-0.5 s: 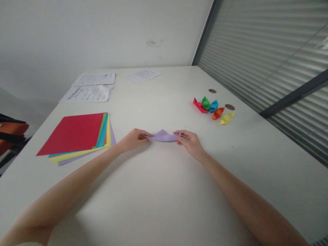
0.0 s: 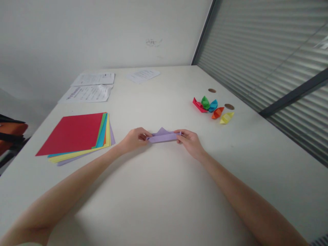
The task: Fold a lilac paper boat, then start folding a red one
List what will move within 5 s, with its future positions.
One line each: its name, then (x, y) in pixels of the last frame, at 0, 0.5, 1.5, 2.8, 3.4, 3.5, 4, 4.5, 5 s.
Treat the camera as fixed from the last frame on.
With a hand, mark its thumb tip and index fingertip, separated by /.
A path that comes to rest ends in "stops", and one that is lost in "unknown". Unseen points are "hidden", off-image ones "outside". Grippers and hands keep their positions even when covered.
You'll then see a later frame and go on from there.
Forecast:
lilac folded paper boat: (163, 136) (162, 135) (155, 136) (155, 136) (156, 132) (156, 129) (155, 129) (151, 132) (149, 132)
left hand: (147, 142)/(151, 138) (146, 139)/(149, 140) (154, 148)/(155, 148) (158, 151)/(156, 150) (157, 147)/(159, 147) (157, 147)/(159, 146) (156, 148)/(158, 147) (157, 151)/(159, 151) (157, 152)/(159, 152)
right hand: (176, 136)/(174, 133) (172, 140)/(173, 136) (166, 146)/(161, 144) (165, 146)/(164, 146) (166, 143)/(166, 145) (167, 144)/(166, 144) (168, 144)/(166, 144) (165, 147)/(162, 148) (162, 148)/(159, 149)

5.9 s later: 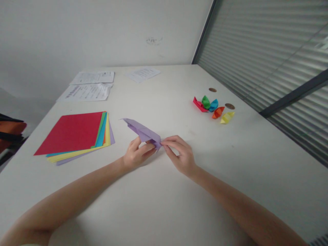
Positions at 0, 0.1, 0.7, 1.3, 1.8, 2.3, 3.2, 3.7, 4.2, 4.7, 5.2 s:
lilac folded paper boat: (145, 133) (146, 134) (148, 134) (148, 134) (153, 133) (157, 135) (161, 131) (164, 133) (170, 138) (169, 139) (167, 140)
left hand: (154, 148)/(155, 147) (155, 149)/(155, 148) (159, 152)/(158, 150) (159, 152)/(161, 151) (159, 153)/(161, 151) (158, 154)/(162, 151) (154, 148)/(154, 142) (154, 142)/(153, 140) (155, 145)/(157, 142) (155, 147)/(159, 145) (156, 148)/(159, 145)
right hand: (166, 147)/(159, 145) (164, 145)/(162, 143) (162, 147)/(164, 142) (161, 148)/(164, 141) (160, 147)/(161, 140) (160, 150)/(161, 139) (158, 148)/(162, 141) (158, 146)/(162, 142) (158, 146)/(158, 146) (157, 148)/(157, 147) (157, 150)/(158, 151)

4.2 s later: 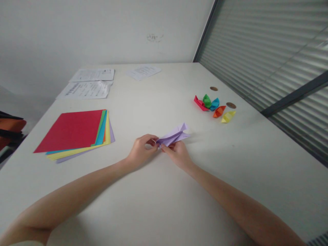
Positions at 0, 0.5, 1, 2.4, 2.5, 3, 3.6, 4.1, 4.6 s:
lilac folded paper boat: (173, 137) (171, 138) (169, 139) (166, 133) (165, 133) (168, 133) (164, 137) (161, 142) (171, 150)
left hand: (157, 144)/(159, 141) (157, 146)/(161, 144) (158, 147)/(161, 143) (161, 145)/(160, 142) (161, 146)/(159, 143) (161, 137)/(164, 139) (155, 130)/(150, 118) (157, 133)/(154, 129) (163, 146)/(163, 136)
right hand: (160, 145)/(160, 145) (160, 147)/(159, 146) (159, 149)/(160, 150) (160, 146)/(162, 143) (159, 147)/(161, 144) (161, 144)/(162, 143) (164, 147)/(162, 147) (166, 151)/(162, 146) (171, 140)/(163, 137)

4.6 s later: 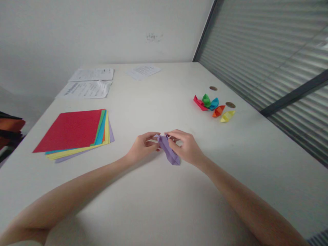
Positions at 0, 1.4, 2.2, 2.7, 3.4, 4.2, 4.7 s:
lilac folded paper boat: (169, 150) (156, 140) (153, 145) (152, 145) (152, 141) (152, 141) (149, 141)
left hand: (161, 145)/(162, 135) (150, 130)/(146, 121) (151, 129)/(150, 127) (150, 127)/(149, 125) (148, 129)/(144, 121) (148, 128)/(148, 125) (147, 126)/(148, 124)
right hand: (169, 139)/(162, 137) (155, 123)/(154, 123) (150, 128)/(150, 126) (153, 130)/(145, 129) (154, 122)/(150, 123) stops

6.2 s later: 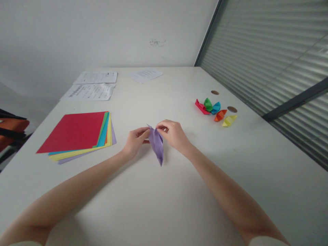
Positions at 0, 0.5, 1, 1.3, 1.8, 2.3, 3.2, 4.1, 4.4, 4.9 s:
lilac folded paper boat: (157, 145) (156, 149) (152, 150) (150, 151) (146, 150) (148, 148) (150, 148) (146, 148) (146, 149) (151, 140)
left hand: (152, 130)/(153, 130) (157, 135)/(155, 130) (155, 136)/(154, 131) (153, 136)/(152, 132) (151, 134)/(150, 132) (151, 133)/(151, 131) (153, 133)/(151, 131) (152, 132)/(151, 130) (152, 134)/(151, 132) (146, 129)/(141, 129)
right hand: (158, 130)/(155, 131) (158, 132)/(154, 133) (156, 133)/(154, 134) (153, 134)/(152, 134) (152, 133)/(152, 134) (153, 132)/(152, 132) (154, 132)/(153, 134) (153, 132)/(151, 134) (152, 133)/(150, 135) (151, 150)/(145, 129)

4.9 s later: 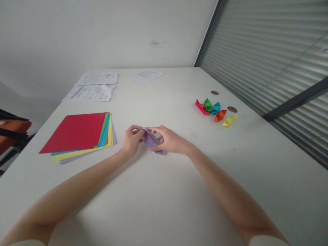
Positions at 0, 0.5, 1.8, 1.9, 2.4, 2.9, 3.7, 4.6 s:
lilac folded paper boat: (152, 141) (157, 135) (157, 118) (157, 118) (158, 121) (155, 119) (155, 122) (155, 122)
left hand: (147, 130)/(142, 129) (150, 131)/(145, 125) (146, 125)/(147, 123) (145, 126)/(148, 124) (146, 127)/(150, 125) (144, 123)/(145, 121) (152, 131)/(154, 122) (149, 126)/(153, 122)
right hand: (152, 150)/(146, 130) (162, 130)/(157, 130) (171, 119)/(168, 108) (170, 121)/(168, 114) (172, 118)/(168, 119) (169, 117)/(167, 117) (165, 118)/(166, 117) (163, 117)/(163, 115)

